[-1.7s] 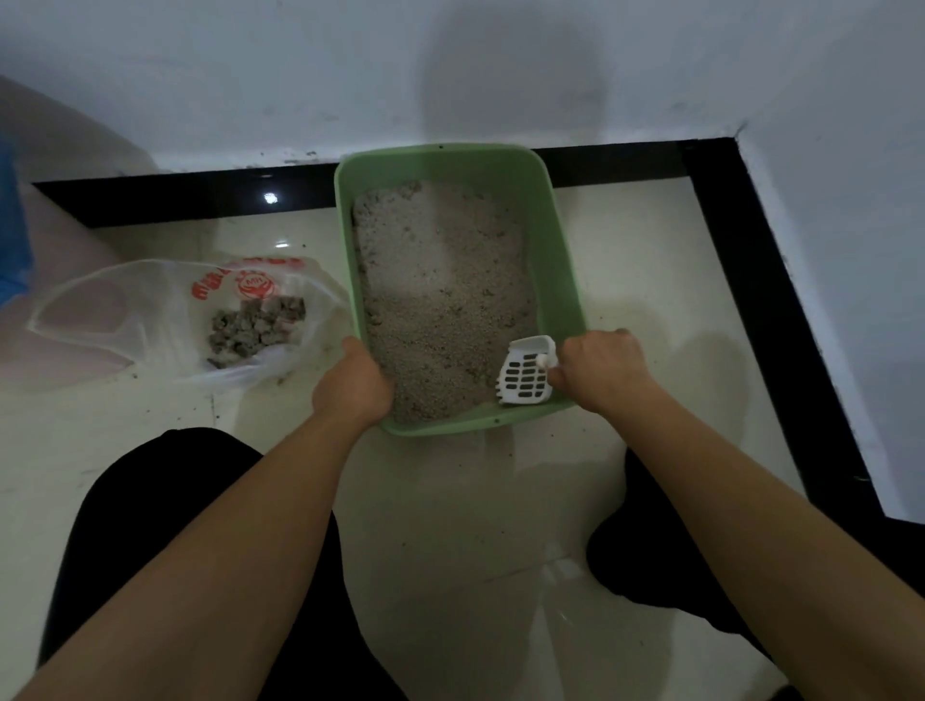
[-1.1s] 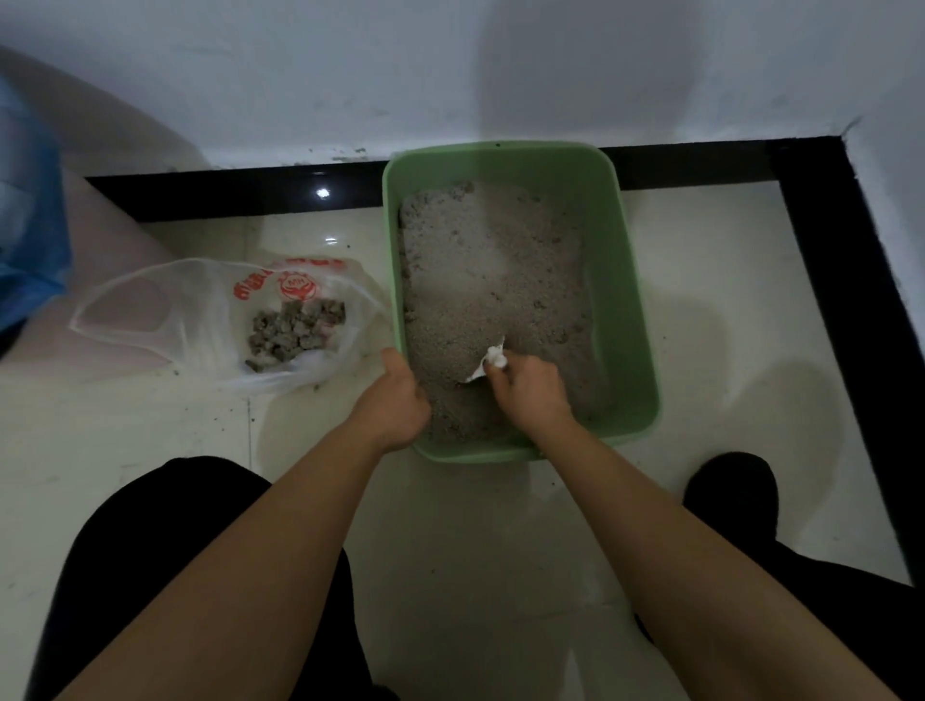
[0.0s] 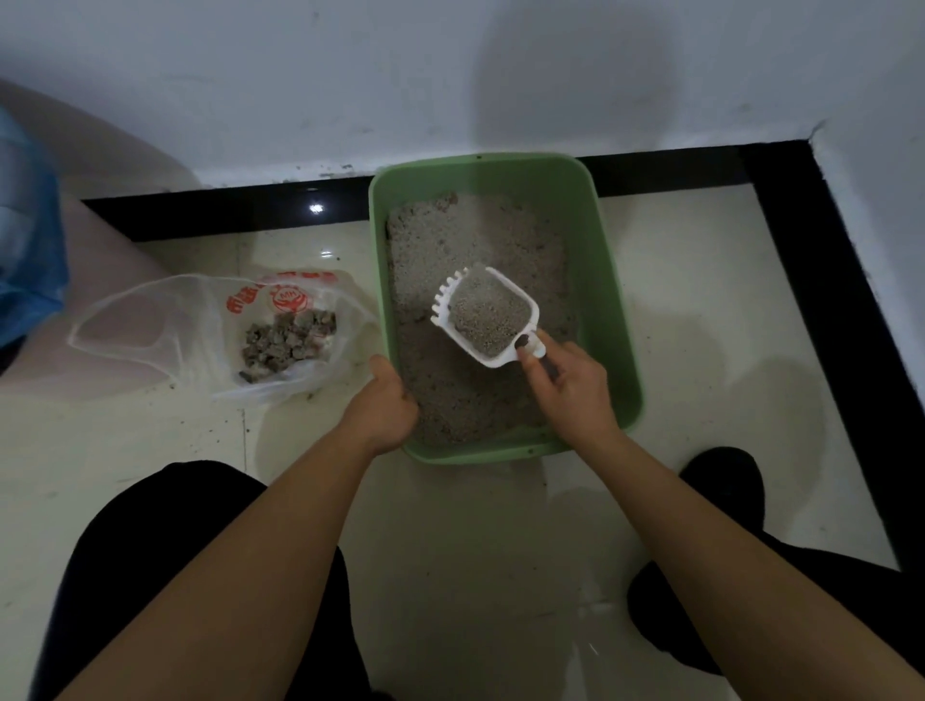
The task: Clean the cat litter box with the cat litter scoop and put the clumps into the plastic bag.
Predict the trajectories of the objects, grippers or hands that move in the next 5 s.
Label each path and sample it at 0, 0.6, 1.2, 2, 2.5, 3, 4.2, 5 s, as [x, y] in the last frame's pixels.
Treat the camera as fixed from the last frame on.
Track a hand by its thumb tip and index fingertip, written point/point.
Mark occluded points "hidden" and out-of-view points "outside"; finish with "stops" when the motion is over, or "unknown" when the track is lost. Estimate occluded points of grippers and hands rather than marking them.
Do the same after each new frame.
white slotted litter scoop: [502, 325] [503, 315] [491, 296] [323, 275] [492, 181] [447, 189] [440, 218] [469, 255]
left hand: [405, 392]/[377, 361] [401, 393]/[385, 365] [332, 370]/[310, 346] [309, 403]/[298, 385] [389, 325]/[386, 339] stops
right hand: [525, 351]/[526, 327] [530, 341]/[528, 317] [516, 319]/[513, 300] [374, 293]/[355, 245] [537, 219]/[532, 185] [469, 206]/[492, 191] [455, 231]/[461, 220] [491, 261]/[482, 264]

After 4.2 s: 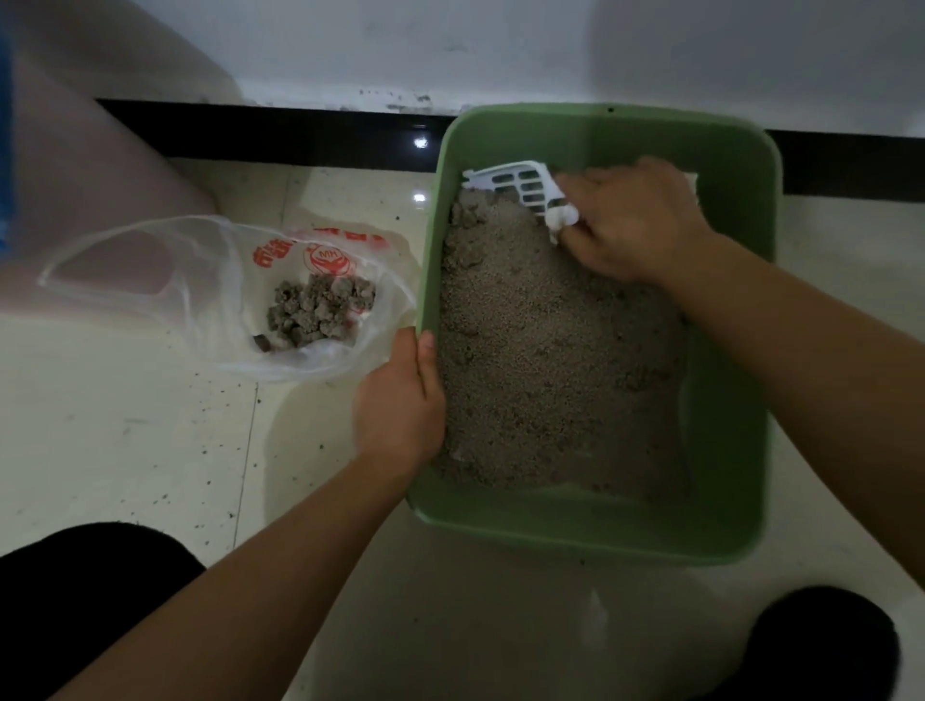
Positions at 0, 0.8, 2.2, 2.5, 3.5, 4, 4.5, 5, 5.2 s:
white slotted litter scoop: [532, 192] [559, 256] [536, 235] [405, 222] [569, 175] [512, 207] [533, 236] [521, 203] [512, 199]
left hand: [426, 335]/[422, 355] [423, 332]/[422, 350] [367, 342]/[362, 333] [278, 355]/[255, 395] [378, 339]/[404, 352] [381, 367]/[408, 381] stops
right hand: [548, 216]/[561, 199] [589, 273]/[574, 272] [559, 254]/[571, 258] [435, 242]/[454, 210] [619, 198]/[623, 139] [534, 224]/[548, 214] [547, 245]/[543, 229] [555, 208]/[564, 202] [555, 217]/[562, 181]

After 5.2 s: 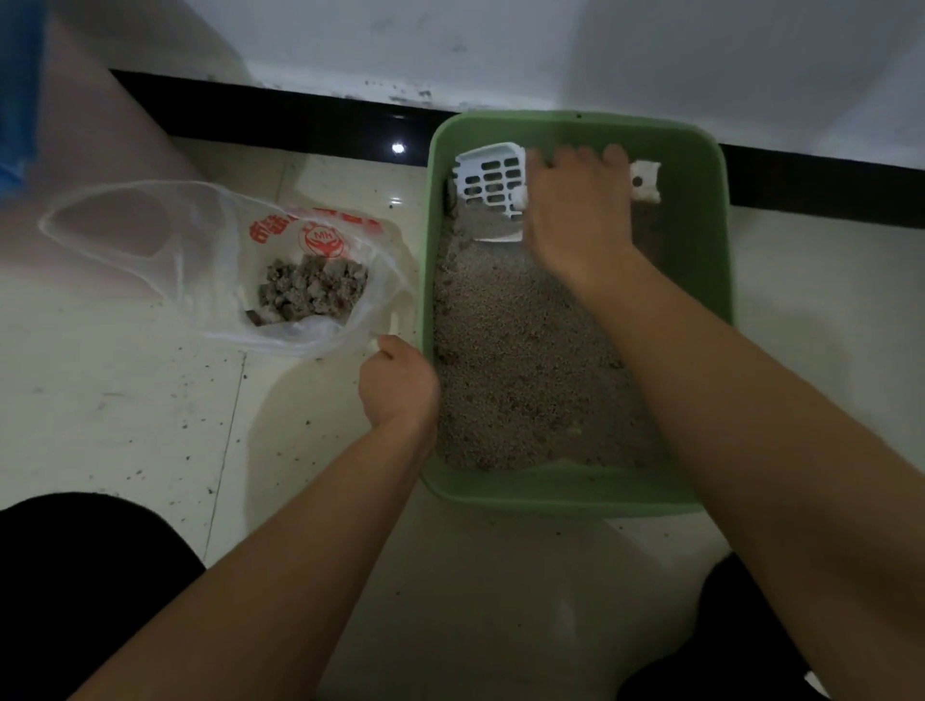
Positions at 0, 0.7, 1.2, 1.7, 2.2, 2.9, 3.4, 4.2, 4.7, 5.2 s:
white slotted litter scoop: [503, 188] [497, 214] [495, 167] [486, 293] [487, 344] [619, 406] [534, 410] [522, 428] [510, 431] [559, 370]
green litter box: [578, 314] [578, 315] [575, 317] [569, 314] [567, 315] [557, 304] [563, 304] [566, 304] [570, 305] [575, 322]
left hand: [378, 334]/[401, 359] [375, 333]/[392, 355] [374, 338]/[396, 354] [390, 324]/[429, 350] [388, 272]/[430, 317] [412, 281]/[424, 307] [414, 283]/[430, 310] [413, 282]/[432, 295] [417, 276]/[428, 283] [417, 325]/[440, 348]
right hand: [540, 206]/[547, 174] [551, 224]/[520, 192] [571, 210]/[560, 174] [579, 298]/[518, 267] [544, 399]/[522, 335] [640, 417]/[624, 363] [544, 426]/[548, 400] [538, 431]/[533, 399] [534, 441]/[523, 416] [585, 394]/[579, 366]

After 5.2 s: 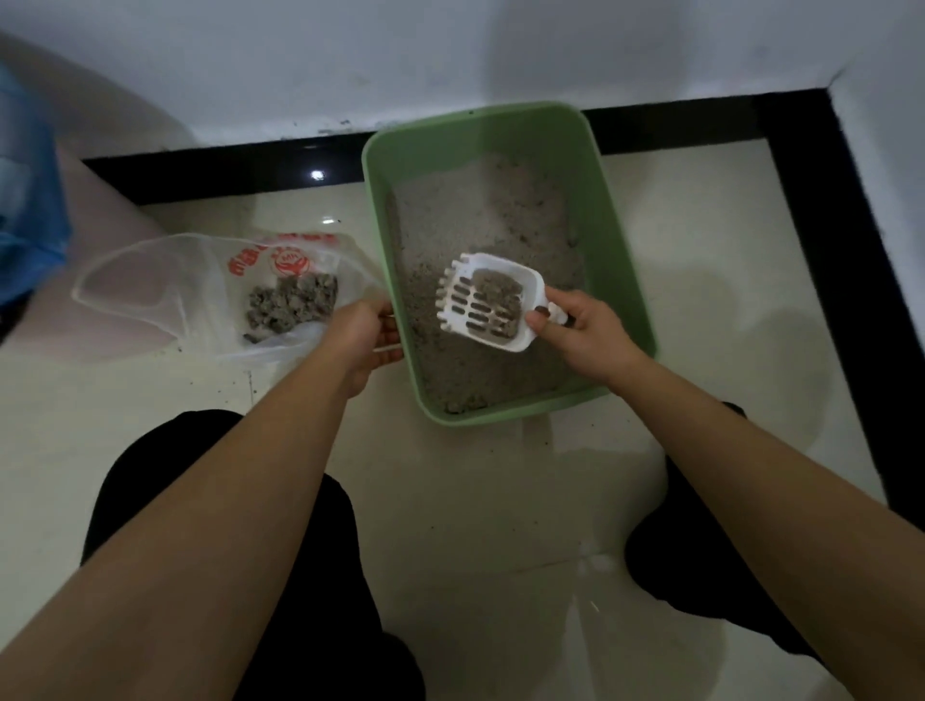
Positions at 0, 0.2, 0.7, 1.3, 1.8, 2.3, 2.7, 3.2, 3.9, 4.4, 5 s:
white slotted litter scoop: [506, 305] [506, 307] [516, 330] [414, 230] [256, 258] [416, 239] [519, 357] [504, 357] [485, 371] [498, 356] [466, 325]
left hand: [390, 302]/[413, 313] [392, 314]/[413, 312] [399, 319]/[406, 318] [288, 336]/[257, 334] unknown
right hand: [529, 316]/[520, 298] [527, 313]/[523, 300] [538, 330]/[535, 316] [433, 236]/[436, 232] [310, 261]/[275, 222] [442, 240]/[438, 206] [564, 368]/[532, 327] [531, 347]/[509, 323] [505, 373]/[500, 365] [522, 359]/[512, 339] [489, 334]/[488, 317]

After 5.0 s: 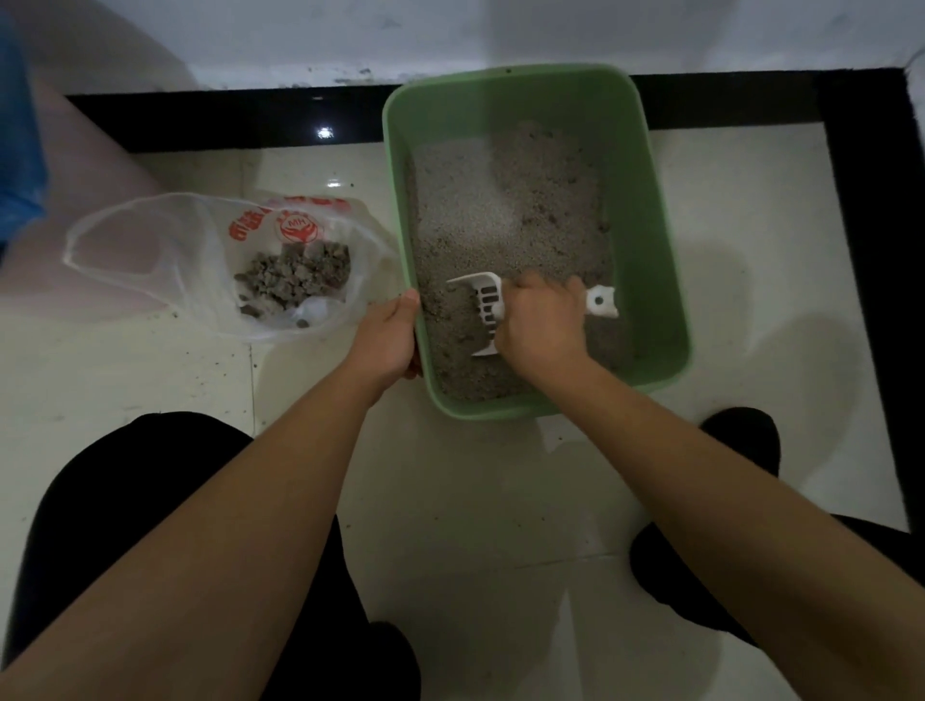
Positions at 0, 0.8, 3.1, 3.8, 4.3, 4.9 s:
white slotted litter scoop: [487, 309] [489, 293] [344, 196] [483, 223] [500, 297] [595, 303]
green litter box: [533, 241] [541, 240] [529, 249] [548, 250] [556, 246] [577, 250]
left hand: [410, 287]/[426, 329] [414, 287]/[431, 325] [310, 326]/[296, 341] [414, 293]/[420, 321] [402, 297]/[412, 321] [421, 325]/[421, 334]
right hand: [512, 322]/[511, 302] [509, 298]/[508, 281] [378, 207]/[385, 176] [524, 244]/[521, 206] [526, 289]/[509, 270] [616, 293]/[633, 289]

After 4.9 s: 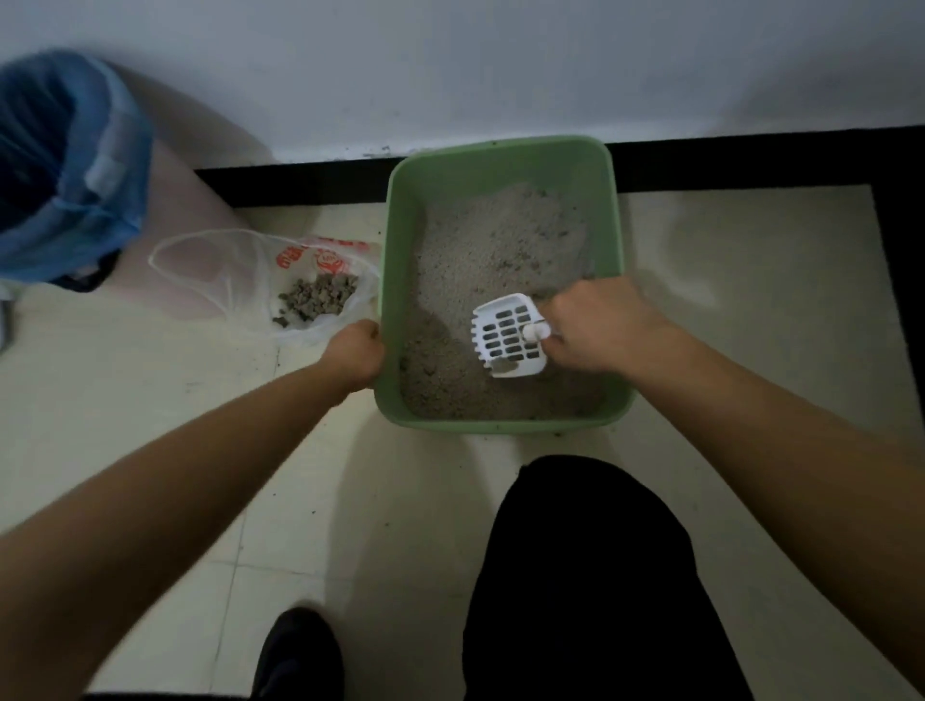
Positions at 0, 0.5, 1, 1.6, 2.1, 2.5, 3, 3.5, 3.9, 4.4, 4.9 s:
white slotted litter scoop: [520, 334] [500, 363] [451, 363] [451, 317] [438, 286] [474, 257] [472, 278] [474, 271] [468, 293] [307, 277] [377, 216]
green litter box: [503, 285] [489, 285] [470, 280] [473, 282] [472, 285] [473, 287] stops
left hand: [380, 339]/[386, 349] [380, 336]/[380, 353] [367, 312]/[361, 335] [367, 312]/[363, 337] [366, 311]/[361, 335] [368, 310]/[364, 336] [367, 310]/[366, 336] [367, 311]/[366, 337] [304, 339]/[282, 303] [300, 347]/[299, 347] [313, 314]/[318, 325]
right hand: [539, 326]/[560, 325] [516, 365]/[529, 361] [452, 356]/[474, 384] [452, 309]/[470, 322] [458, 299]/[463, 283] [500, 281]/[495, 269] [498, 293]/[496, 290] [499, 289]/[497, 283] [491, 308]/[492, 300] [349, 284]/[322, 247] [389, 227]/[410, 215]

